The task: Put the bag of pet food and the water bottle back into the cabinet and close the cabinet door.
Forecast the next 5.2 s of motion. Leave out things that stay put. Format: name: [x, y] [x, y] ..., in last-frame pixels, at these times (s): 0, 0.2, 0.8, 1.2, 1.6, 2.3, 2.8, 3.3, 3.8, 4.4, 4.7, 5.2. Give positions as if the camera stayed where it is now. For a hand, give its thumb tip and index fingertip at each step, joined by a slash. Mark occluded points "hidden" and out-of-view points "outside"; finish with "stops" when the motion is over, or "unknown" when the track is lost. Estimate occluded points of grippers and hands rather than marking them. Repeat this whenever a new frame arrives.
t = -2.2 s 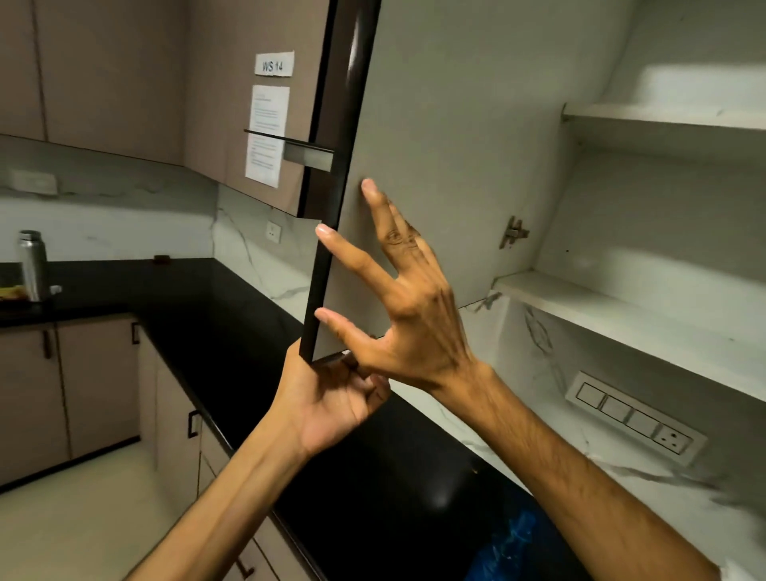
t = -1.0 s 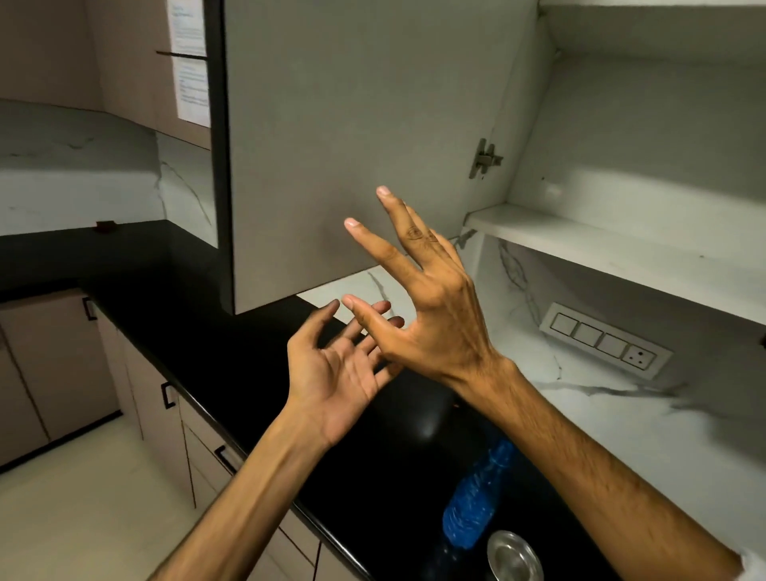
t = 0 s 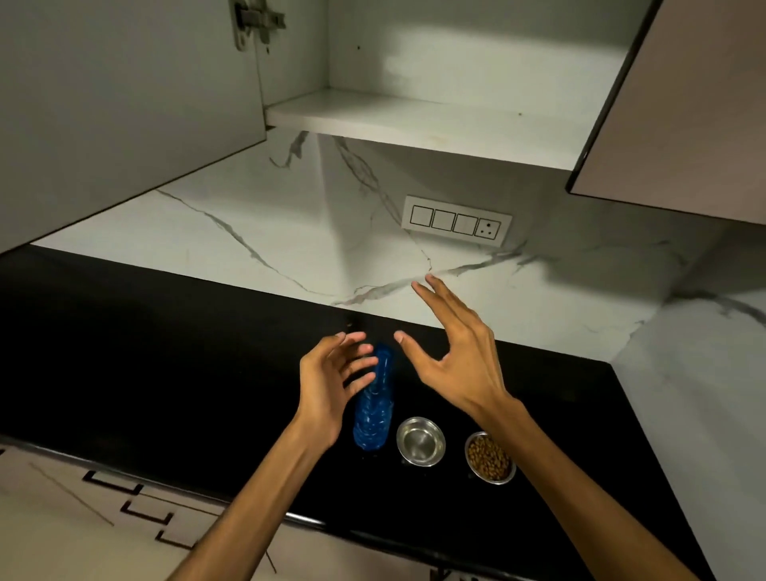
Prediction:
blue plastic water bottle: [375, 405] [375, 405] [377, 396] [377, 396] [377, 388] [386, 304] [398, 171] [425, 8] outside outside outside outside
left hand: [345, 336]/[368, 337] [347, 364]/[361, 360] [395, 433]/[373, 399] [395, 421]/[367, 402] [384, 420]/[365, 398] [395, 343]/[373, 319] [409, 236]/[375, 203] [446, 92]/[395, 70] [459, 24]/[412, 14] [441, 43]/[396, 36] [437, 50]/[397, 42] [445, 38]/[399, 42]
right hand: [399, 333]/[417, 280] [402, 365]/[422, 319] [365, 417]/[393, 371] [365, 422]/[385, 380] [360, 409]/[384, 371] [365, 323]/[401, 279] [372, 190]/[418, 135] [398, 3]/outside outside outside outside outside

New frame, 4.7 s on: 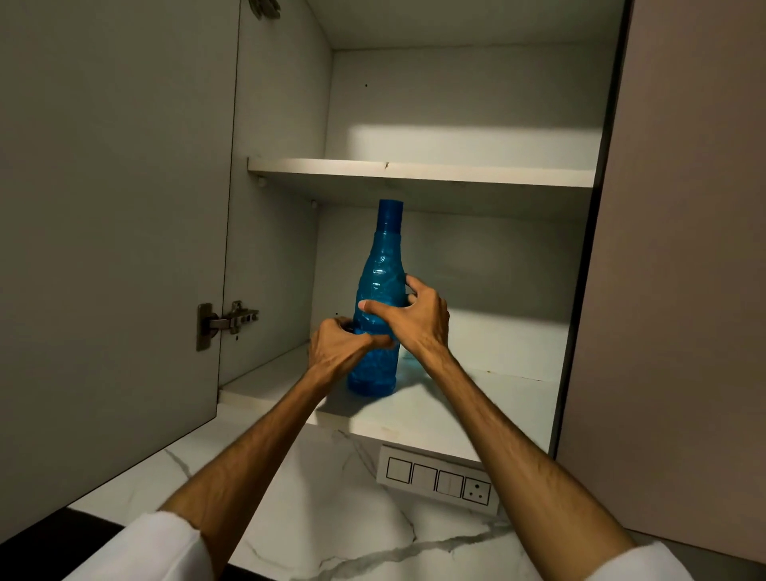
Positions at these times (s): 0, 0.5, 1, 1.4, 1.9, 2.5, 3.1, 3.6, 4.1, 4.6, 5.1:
left hand: [391, 340]/[360, 326] [398, 331]/[364, 323] [397, 333]/[360, 321] [382, 345]/[353, 332] [346, 354]/[327, 345] [52, 397]/[80, 375] unknown
right hand: [362, 300]/[393, 277] [366, 296]/[396, 277] [366, 298]/[404, 277] [376, 311]/[417, 288] [330, 333]/[367, 307] outside/[59, 303] unknown

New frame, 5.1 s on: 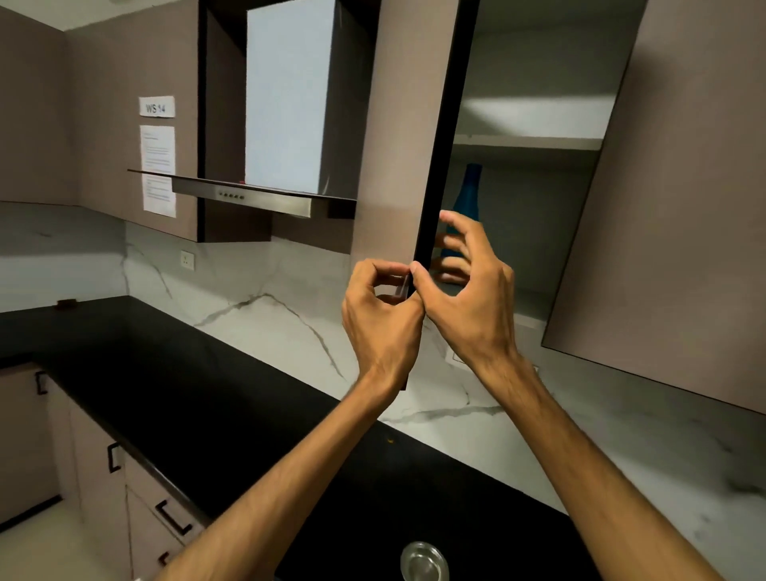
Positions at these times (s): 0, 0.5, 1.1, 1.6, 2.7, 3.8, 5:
taupe cabinet door: [407, 150] [444, 167] [456, 187] [456, 195] [449, 207] [443, 219] [436, 246]
left hand: [419, 280]/[405, 269] [490, 289]/[473, 275] [526, 292]/[513, 277] [541, 301]/[530, 275] [541, 322]/[533, 284] [540, 329]/[532, 290] [514, 385]/[512, 344]
right hand: [411, 261]/[447, 209] [482, 276]/[518, 231] [520, 283]/[554, 239] [536, 290]/[566, 249] [535, 307]/[563, 264] [533, 312]/[558, 269] [515, 369]/[542, 347]

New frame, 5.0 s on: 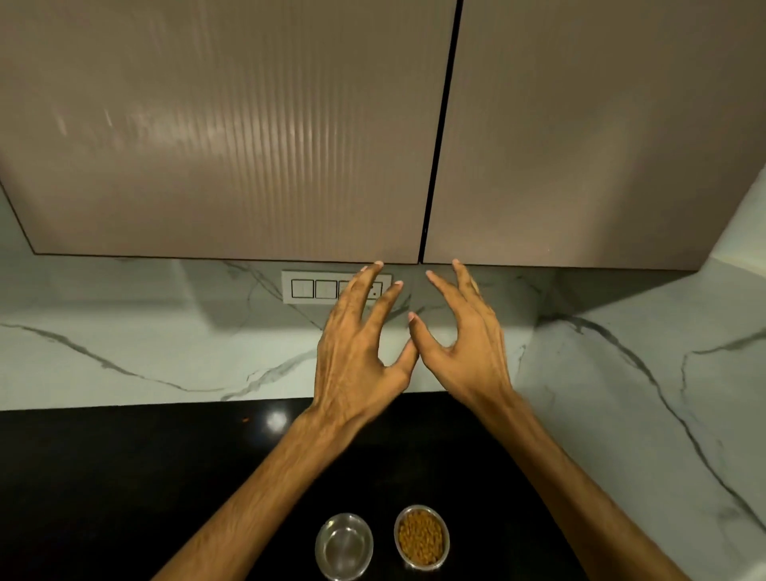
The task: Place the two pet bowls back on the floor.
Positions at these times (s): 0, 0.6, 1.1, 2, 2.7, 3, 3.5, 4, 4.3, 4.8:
steel pet bowl with water: [343, 546] [343, 546] [343, 546] [343, 546] [346, 536] [347, 535] [349, 536] [349, 540] [350, 541] [358, 558]
steel pet bowl with kibble: [421, 537] [421, 537] [421, 537] [421, 537] [418, 529] [419, 529] [419, 528] [422, 530] [425, 536] [444, 568]
left hand: [415, 336]/[397, 278] [367, 428]/[353, 398] [341, 503]/[338, 487] [324, 577]/[301, 561] [339, 566]/[320, 546] [340, 566]/[321, 546] [338, 565]/[326, 545] [337, 570]/[323, 550] [338, 568]/[324, 546] outside/[329, 555]
right hand: [412, 314]/[431, 267] [422, 419]/[429, 389] [420, 492]/[416, 471] [444, 569]/[461, 541] [432, 559]/[442, 532] [433, 556]/[439, 529] [434, 553]/[437, 530] [437, 557]/[441, 533] [440, 566]/[444, 539] outside/[464, 569]

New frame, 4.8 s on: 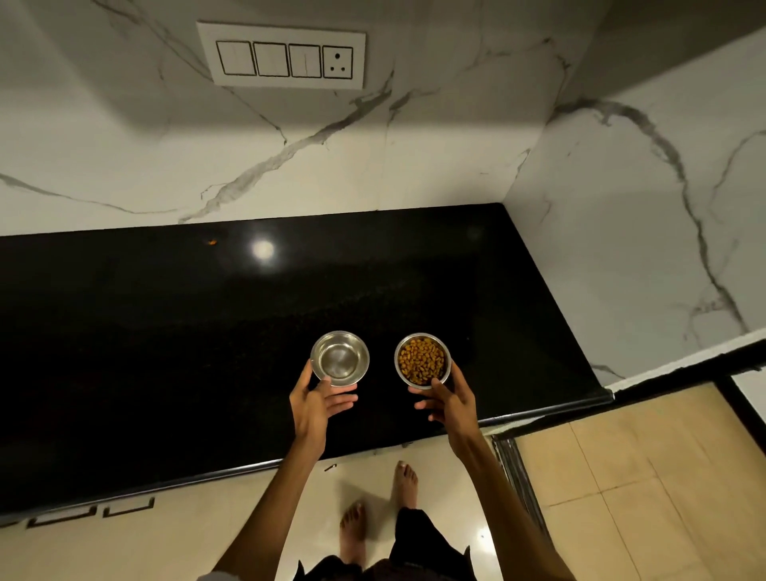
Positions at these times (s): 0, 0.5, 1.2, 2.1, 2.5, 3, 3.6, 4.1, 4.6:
steel pet bowl with water: [340, 358] [379, 371] [486, 415] [639, 521] [717, 545] outside outside outside outside
steel pet bowl with kibble: [423, 361] [464, 386] [583, 458] outside outside outside outside outside outside
left hand: [329, 376]/[314, 355] [366, 388]/[352, 362] [465, 429]/[449, 395] [604, 529]/[579, 482] [678, 545]/[653, 500] [738, 520]/[718, 483] outside/[765, 484] outside outside
right hand: [435, 383]/[440, 359] [474, 412]/[482, 386] [580, 483]/[590, 453] outside outside outside outside outside outside

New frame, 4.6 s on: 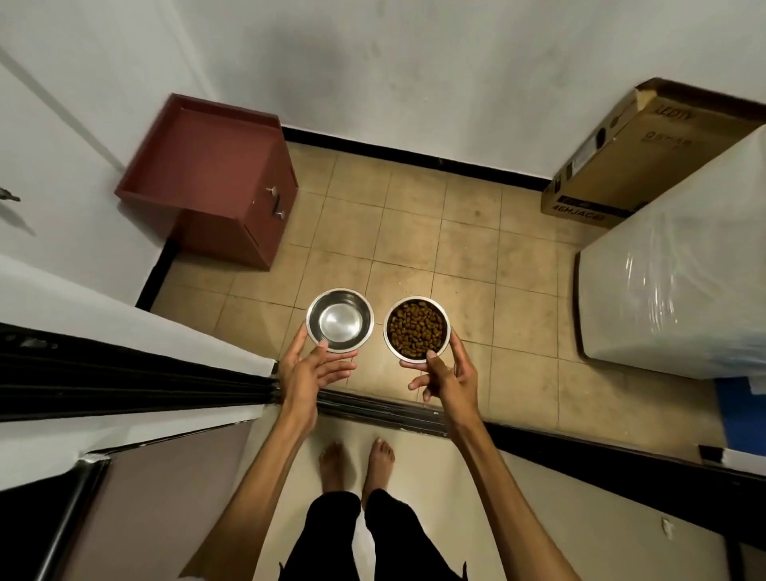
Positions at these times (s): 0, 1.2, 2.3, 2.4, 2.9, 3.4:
steel pet bowl with water: [340, 320] [348, 339] [355, 355] [356, 356] [361, 355] [362, 355]
steel pet bowl with kibble: [416, 329] [408, 348] [397, 367] stops
left hand: [328, 342]/[310, 322] [339, 350]/[334, 335] [348, 362]/[346, 351] [349, 363]/[348, 351] [354, 362]/[353, 351] [356, 363]/[354, 352]
right hand: [427, 353]/[448, 327] [413, 363]/[425, 348] [400, 377]/[409, 365] stops

